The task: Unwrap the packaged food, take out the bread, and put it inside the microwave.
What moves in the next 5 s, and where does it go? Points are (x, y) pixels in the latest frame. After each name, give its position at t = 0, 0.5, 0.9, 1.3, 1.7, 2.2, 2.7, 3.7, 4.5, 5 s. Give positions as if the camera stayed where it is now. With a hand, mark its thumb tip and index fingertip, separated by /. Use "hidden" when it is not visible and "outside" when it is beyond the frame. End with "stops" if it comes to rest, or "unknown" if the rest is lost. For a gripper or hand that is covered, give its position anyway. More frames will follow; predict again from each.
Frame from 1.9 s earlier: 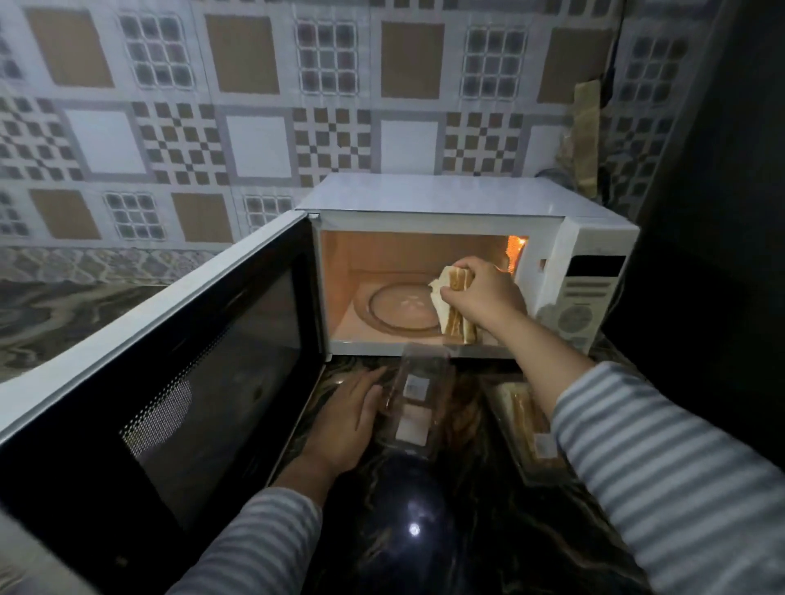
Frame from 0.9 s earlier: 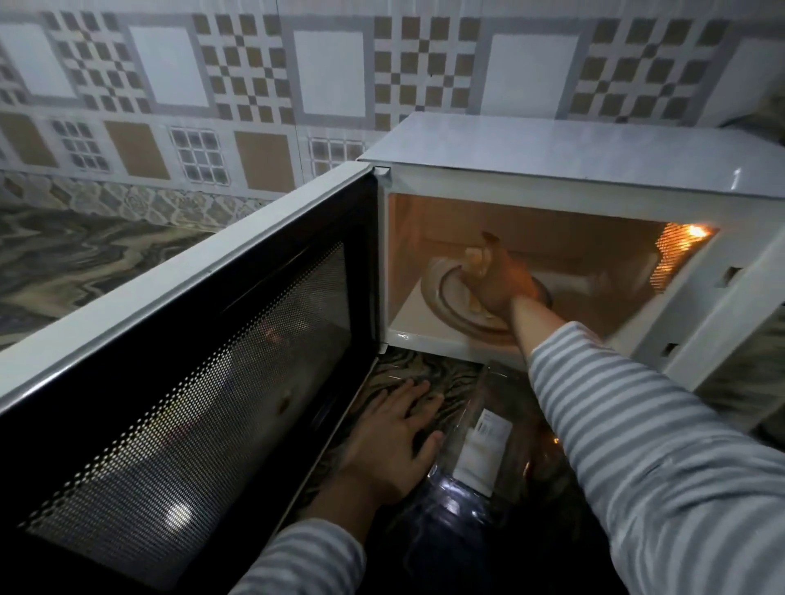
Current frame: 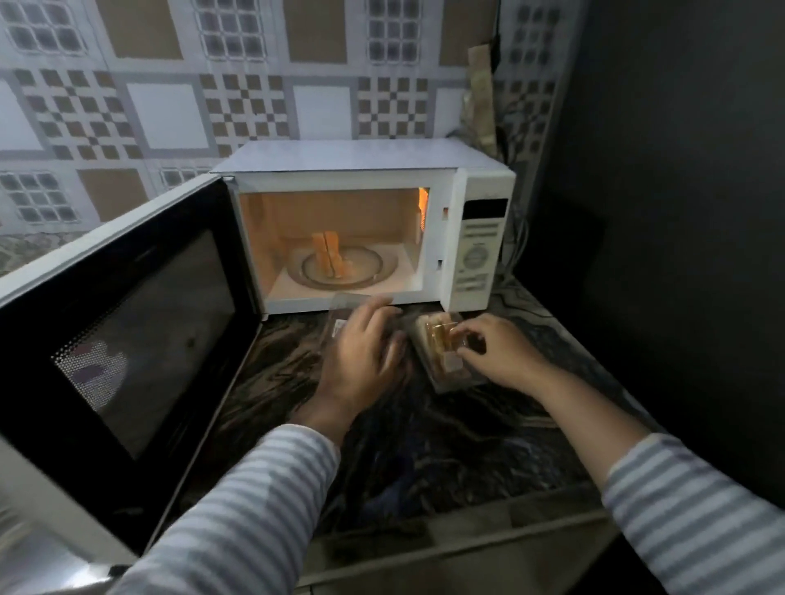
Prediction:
triangular sandwich: (439, 343) (452, 341) (460, 342) (460, 342) (460, 342) (439, 326) (477, 333) (448, 251) (363, 253) (353, 250)
clear plastic sandwich box: (444, 351) (446, 351) (446, 350) (448, 344) (450, 334) (444, 298) (447, 329) (449, 351) stops
left hand: (398, 332)/(396, 310) (461, 393)/(421, 336) (457, 388)/(421, 343) (452, 384)/(425, 336) (449, 310)/(424, 289) (439, 276)/(422, 278) (444, 290)/(434, 285) (369, 292)/(362, 290) (319, 349)/(314, 332) (317, 346)/(314, 324)
right hand: (457, 351)/(450, 334) (464, 387)/(454, 377) (465, 383)/(462, 386) (468, 368)/(465, 369) (482, 356)/(478, 332) (425, 335)/(433, 314) (460, 338)/(473, 312) (433, 242)/(435, 218) (354, 244)/(366, 233) (339, 246)/(351, 222)

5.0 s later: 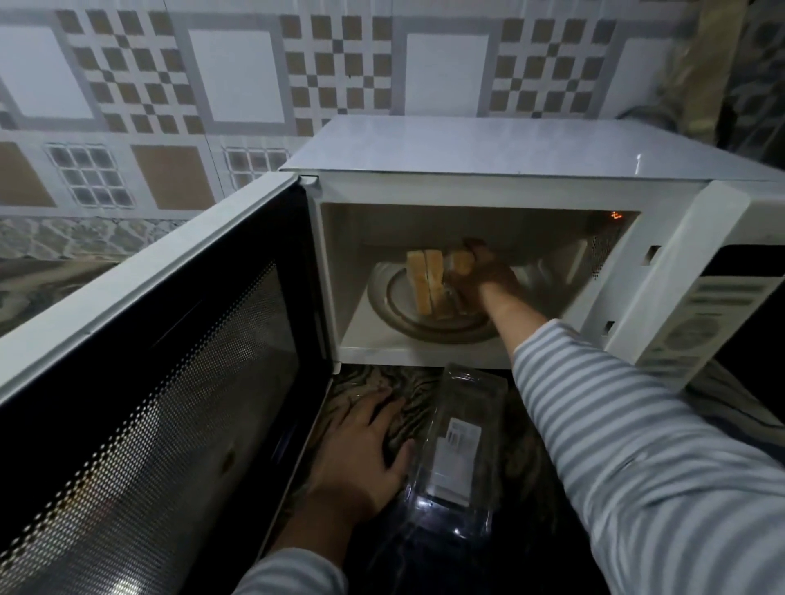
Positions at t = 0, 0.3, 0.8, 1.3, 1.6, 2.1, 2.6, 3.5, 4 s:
clear plastic sandwich box: (459, 449) (459, 449) (468, 463) (491, 566) (503, 594) outside outside outside (522, 585)
clear plastic sandwich box: (639, 500) (639, 500) (639, 500) (639, 500) (639, 500) (638, 492) (614, 469) (641, 559) (629, 547)
left hand: (412, 440)/(403, 389) (410, 442)/(404, 393) (424, 445)/(432, 441) outside/(450, 558) outside/(446, 554) (531, 583)/(516, 511) (638, 546)/(608, 498) outside (541, 564)/(483, 479)
right hand: (444, 271)/(462, 237) (468, 273)/(485, 253) (475, 465)/(507, 418) (510, 583)/(505, 533) outside/(517, 560) outside/(650, 554) (707, 545)/(694, 515) outside/(741, 554) (633, 591)/(689, 503)

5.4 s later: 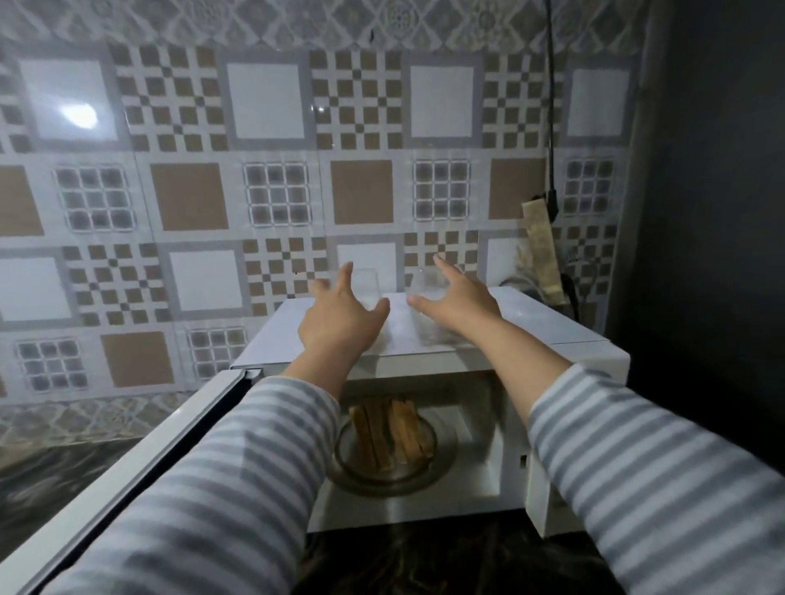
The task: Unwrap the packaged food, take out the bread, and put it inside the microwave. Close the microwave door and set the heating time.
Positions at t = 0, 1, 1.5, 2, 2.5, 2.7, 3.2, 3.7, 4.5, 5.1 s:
microwave door: (129, 485) (129, 485) (129, 485) (129, 485) (298, 510) (310, 497) (361, 476) (361, 443) (349, 443) (350, 446)
left hand: (384, 297)/(344, 260) outside unknown
right hand: (409, 290)/(437, 250) outside unknown

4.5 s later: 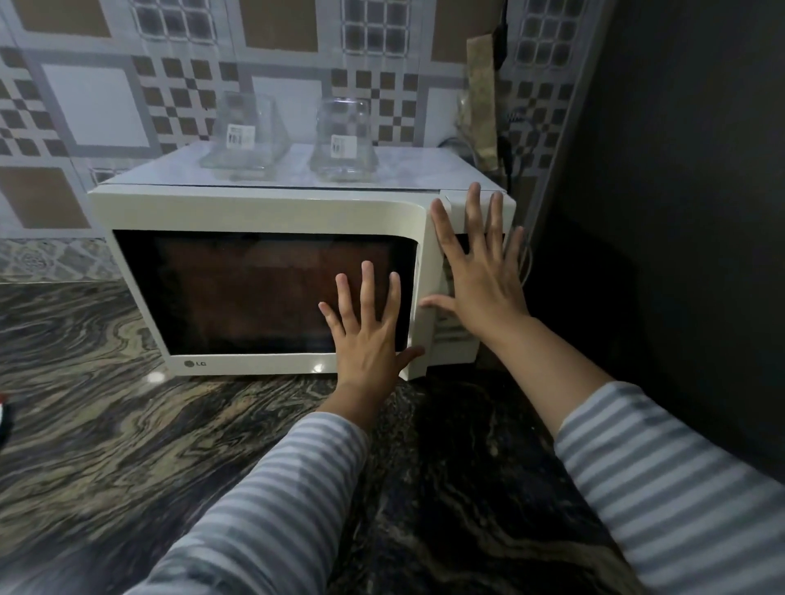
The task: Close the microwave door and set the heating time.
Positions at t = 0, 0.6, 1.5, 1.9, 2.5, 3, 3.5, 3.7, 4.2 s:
left hand: (420, 354)/(386, 278) (418, 344)/(388, 273) (428, 414)/(392, 372) (428, 414)/(392, 372) (427, 414)/(392, 372) (419, 414)/(391, 375) (399, 418)/(386, 384) stops
right hand: (417, 299)/(443, 195) (420, 294)/(437, 202) (443, 376)/(459, 323) (445, 350)/(467, 304) (443, 346)/(466, 299) (442, 373)/(450, 336) (435, 422)/(435, 394) stops

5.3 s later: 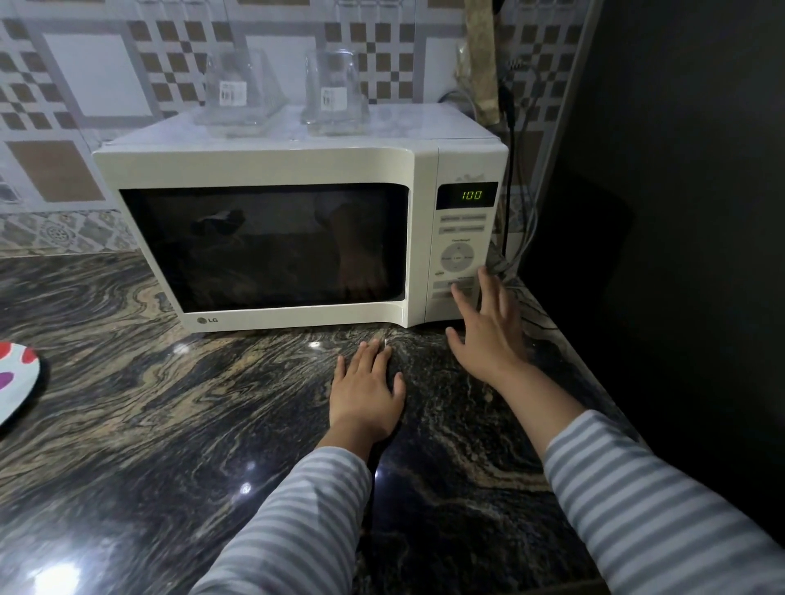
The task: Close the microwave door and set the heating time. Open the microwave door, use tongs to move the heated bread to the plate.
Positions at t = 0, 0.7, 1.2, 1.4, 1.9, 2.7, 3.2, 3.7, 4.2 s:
microwave door: (272, 247) (272, 247) (272, 247) (270, 247) (269, 250) (277, 257) (251, 283) (164, 338) (37, 385)
left hand: (398, 368)/(386, 338) (399, 361)/(382, 320) (427, 237)/(399, 155) (427, 237)/(405, 148) (417, 245)/(402, 149) (325, 182)/(306, 130) (291, 240)/(270, 149) (150, 304)/(142, 187) outside
right hand: (449, 323)/(459, 278) (458, 319)/(461, 269) (453, 249)/(469, 141) (442, 234)/(446, 123) (442, 234)/(449, 128) (378, 184)/(370, 139) (338, 231)/(341, 161) (136, 329)/(157, 224) outside

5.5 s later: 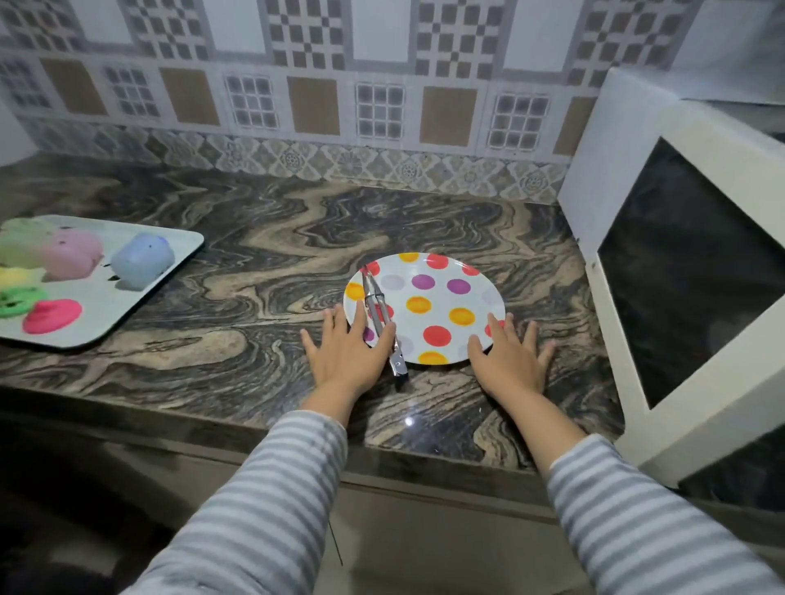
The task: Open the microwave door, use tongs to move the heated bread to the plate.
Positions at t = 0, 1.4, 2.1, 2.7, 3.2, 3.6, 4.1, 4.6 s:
polka dot plate: (424, 308) outside outside outside outside outside outside outside
metal tongs: (383, 321) outside outside outside (780, 364) (769, 365) (771, 369) (766, 345)
left hand: (394, 323)/(363, 301) outside outside outside outside/(731, 348) outside/(720, 345) (766, 361)/(718, 339) (744, 369)/(717, 333)
right hand: (473, 334)/(493, 310) outside outside outside outside outside outside outside/(780, 369)

